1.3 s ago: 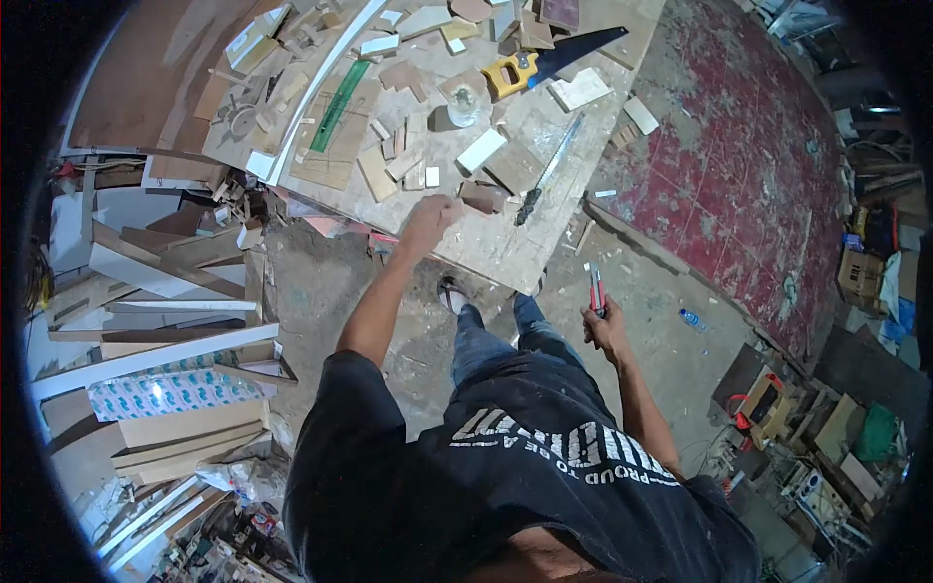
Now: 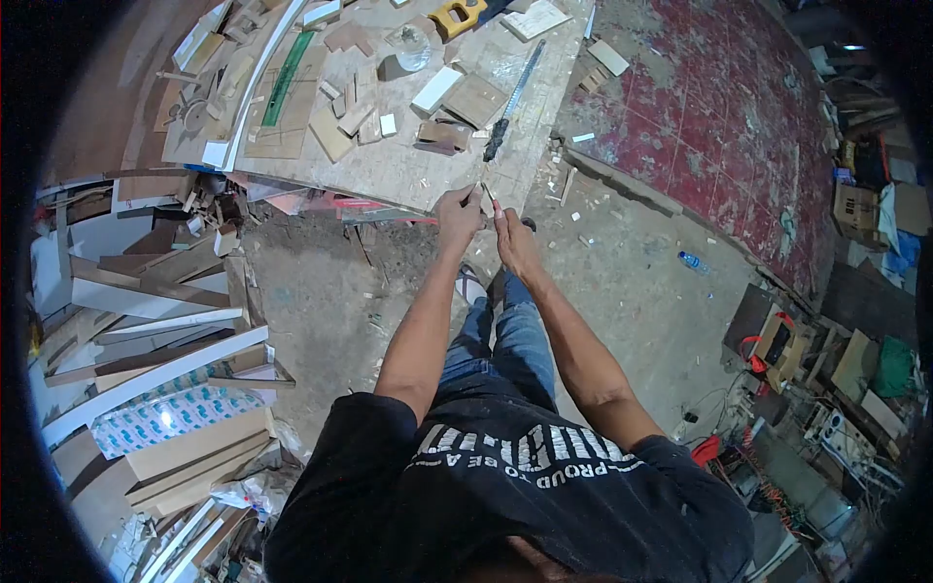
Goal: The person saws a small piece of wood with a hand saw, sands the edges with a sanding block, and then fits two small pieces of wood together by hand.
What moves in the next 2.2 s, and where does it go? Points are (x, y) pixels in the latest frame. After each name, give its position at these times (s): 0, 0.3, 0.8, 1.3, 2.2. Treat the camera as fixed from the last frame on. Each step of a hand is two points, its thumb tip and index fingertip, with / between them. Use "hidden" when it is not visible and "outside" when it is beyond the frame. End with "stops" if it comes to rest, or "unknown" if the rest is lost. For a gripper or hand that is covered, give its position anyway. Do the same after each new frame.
red utility knife: (494, 206) (507, 206) (548, 225) (516, 200) (507, 214)
left hand: (481, 189)/(481, 187) (483, 198)/(477, 186) (492, 212)/(489, 203) (484, 204)/(484, 206) (495, 197)/(491, 196)
right hand: (499, 211)/(501, 223) (508, 215)/(508, 225) (548, 232)/(539, 242) (502, 206)/(503, 202) (511, 220)/(511, 231)

